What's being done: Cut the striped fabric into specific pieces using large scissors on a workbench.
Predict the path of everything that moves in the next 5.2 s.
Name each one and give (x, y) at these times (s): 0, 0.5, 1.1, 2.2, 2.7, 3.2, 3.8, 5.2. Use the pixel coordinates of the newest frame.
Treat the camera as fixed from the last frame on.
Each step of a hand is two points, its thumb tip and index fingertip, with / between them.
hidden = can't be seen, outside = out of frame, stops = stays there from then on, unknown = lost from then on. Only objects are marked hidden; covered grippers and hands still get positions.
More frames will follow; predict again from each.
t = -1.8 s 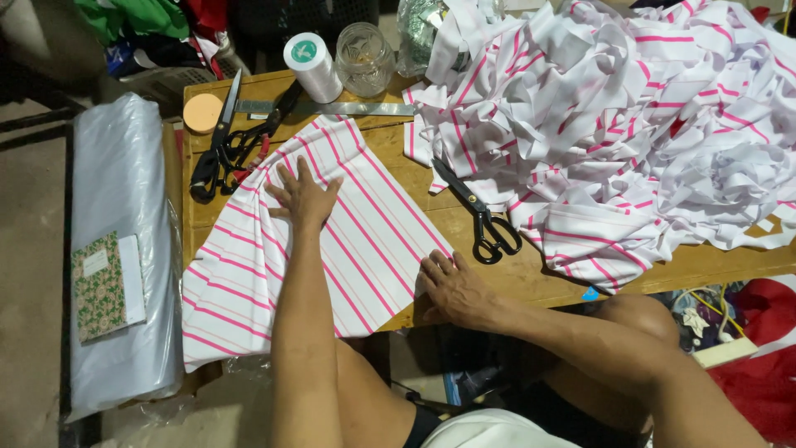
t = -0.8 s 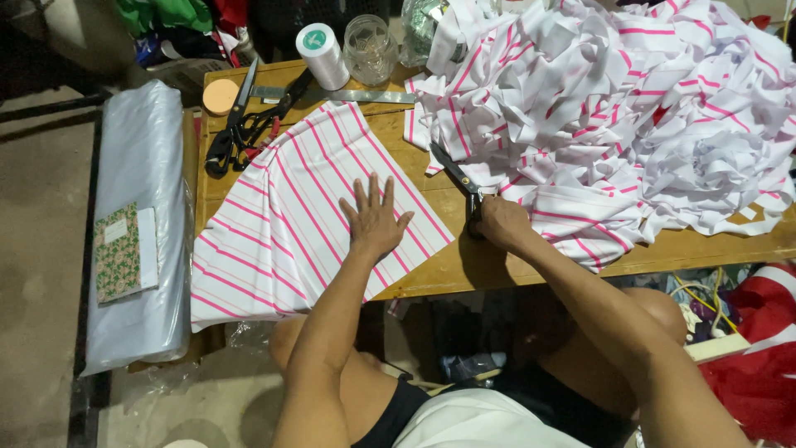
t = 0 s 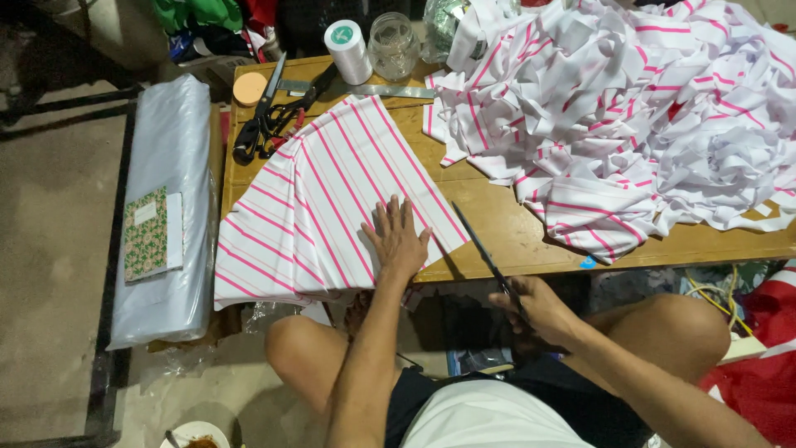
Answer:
large black tailor's scissors: (496, 274) (489, 312) (485, 302) (475, 289) (468, 276) (460, 267) (454, 259) (437, 227)
left hand: (430, 230)/(407, 202) (435, 251)/(411, 223) (435, 252)/(414, 224) (441, 255)/(416, 225) (443, 258)/(417, 226) (444, 260)/(419, 227) (443, 261)/(419, 229) (437, 276)/(423, 234)
right hand: (488, 297)/(503, 305) (488, 335)/(504, 349) (474, 319)/(493, 329) (470, 309)/(486, 321) (463, 297)/(478, 305) (453, 284)/(470, 295) (443, 272)/(458, 283) (429, 237)/(442, 252)

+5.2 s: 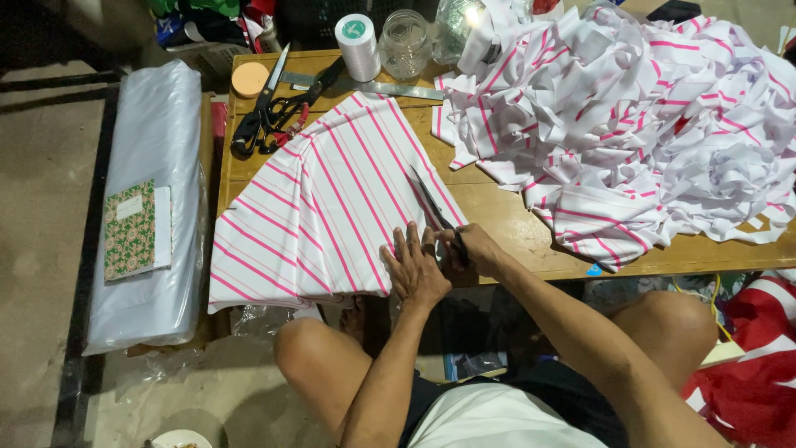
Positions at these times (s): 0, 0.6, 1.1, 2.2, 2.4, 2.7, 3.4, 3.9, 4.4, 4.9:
white fabric panel with pink stripes: (338, 205) (334, 208) (334, 207) (331, 206) (332, 207) (331, 207) (334, 209) (358, 246) (379, 251) (380, 249)
large black tailor's scissors: (444, 223) (433, 210) (430, 203) (426, 191) (428, 193) (425, 184) (423, 183) (463, 251) (475, 266) (466, 254)
left hand: (441, 273)/(429, 230) (439, 270)/(424, 241) (439, 271)/(427, 255) (440, 265)/(428, 246) (442, 264)/(429, 243) (444, 263)/(428, 240) (443, 263)/(429, 241) (477, 354)/(479, 326) (392, 257)/(369, 205) (392, 260)/(372, 201)
right hand: (435, 233)/(447, 249) (423, 220)/(435, 232) (419, 214)/(432, 226) (415, 200)/(427, 212) (420, 208)/(431, 217) (416, 191)/(431, 203) (416, 195)/(426, 204) (458, 266)/(471, 276) (477, 281)/(487, 289) (459, 269)/(475, 279)

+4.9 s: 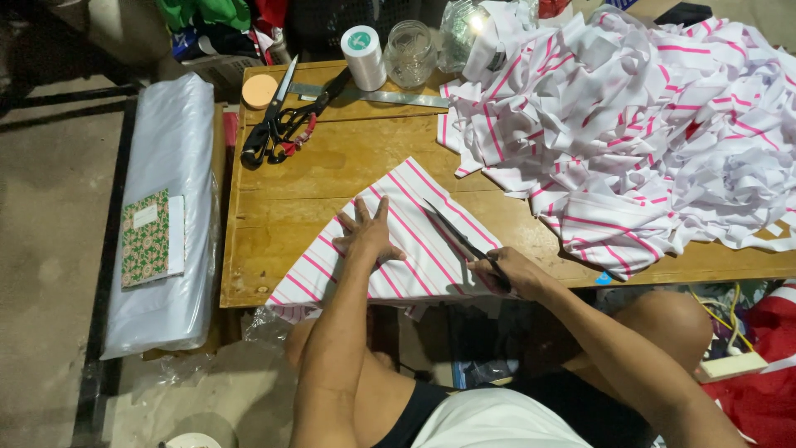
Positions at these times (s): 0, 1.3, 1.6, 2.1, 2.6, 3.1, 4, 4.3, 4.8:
white fabric panel with pink stripes: (391, 246) (391, 247) (391, 247) (391, 246) (385, 248) (383, 251) stops
large black tailor's scissors: (475, 251) (455, 230) (452, 231) (442, 219) (435, 212) (447, 199) (495, 200) (502, 196) (502, 196)
narrow pink-striped fabric strip: hidden hidden hidden hidden (461, 219) (461, 219) (461, 219) (473, 237) (605, 110)
left hand: (402, 258)/(382, 200) (400, 261)/(382, 201) (399, 262)/(383, 201) (399, 261)/(382, 201) (399, 263)/(382, 203) (398, 265)/(382, 203) (391, 246)/(366, 206) stops
right hand: (469, 266)/(484, 276) (448, 241)/(465, 252) (445, 246)/(463, 255) (436, 233)/(454, 241) (431, 228)/(444, 236) (438, 212)/(453, 219) (515, 235)/(512, 226) (495, 270)/(493, 265) (590, 130)/(600, 107)

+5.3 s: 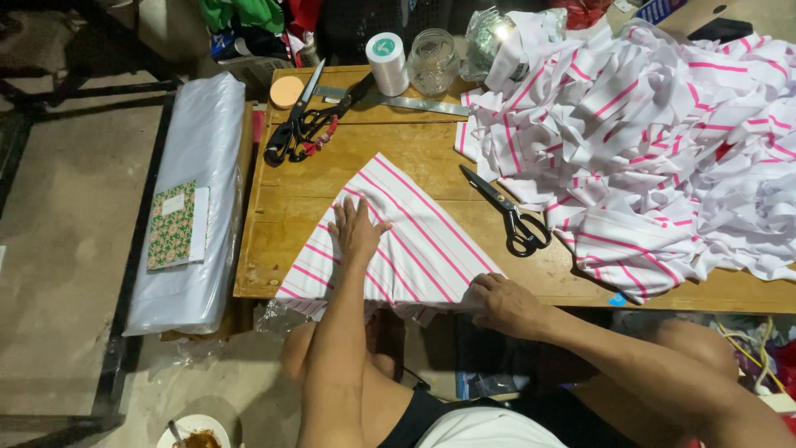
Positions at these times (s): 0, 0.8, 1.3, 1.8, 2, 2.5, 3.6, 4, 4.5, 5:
white fabric panel with pink stripes: (383, 244) (370, 224) (366, 214) (360, 209) (358, 210) (358, 216) (352, 210) stops
large black tailor's scissors: (507, 208) (507, 208) (507, 208) (511, 202) (508, 211) (534, 321) (508, 294) (503, 288) (495, 279) (489, 272)
left hand: (390, 223)/(362, 199) (380, 155)/(359, 130) (372, 150)/(362, 129) (451, 235)/(425, 210) (452, 232)/(427, 206) (442, 232)/(418, 209) (451, 246)/(423, 221) (455, 249)/(424, 221) (457, 254)/(425, 223) (458, 257)/(427, 225)
right hand: (477, 320)/(472, 291) (470, 320)/(457, 274) (498, 251)/(502, 250) (524, 235)/(534, 220) (514, 229)/(513, 228) (530, 337)/(561, 349) (494, 304)/(515, 319) (492, 303)/(510, 314) (486, 293)/(502, 304) (482, 284)/(500, 297)

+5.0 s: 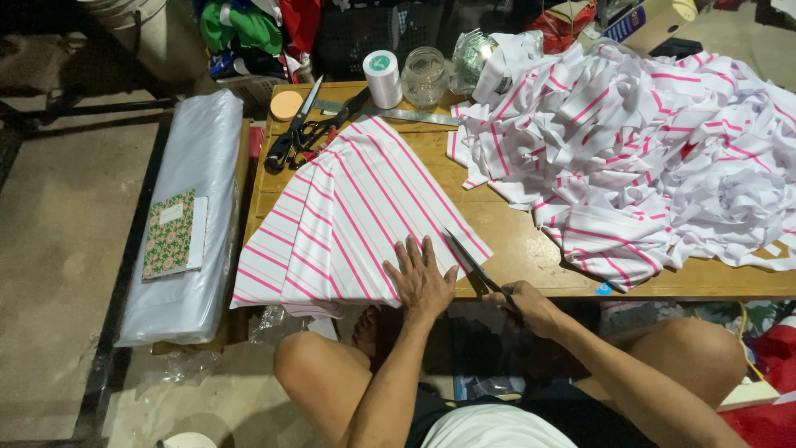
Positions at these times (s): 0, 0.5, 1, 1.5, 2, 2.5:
large black tailor's scissors: (489, 283) (479, 273) (471, 261) (460, 248) (449, 236) (438, 221)
left hand: (457, 270)/(426, 240) (457, 270)/(428, 241) (458, 270)/(429, 241) (449, 282)/(429, 243) (449, 286)/(430, 244) (450, 289)/(430, 263)
right hand: (482, 295)/(499, 308) (470, 285)/(486, 296) (462, 273)/(475, 283) (454, 261)/(465, 271) (439, 244)/(456, 257) (428, 228)/(443, 243)

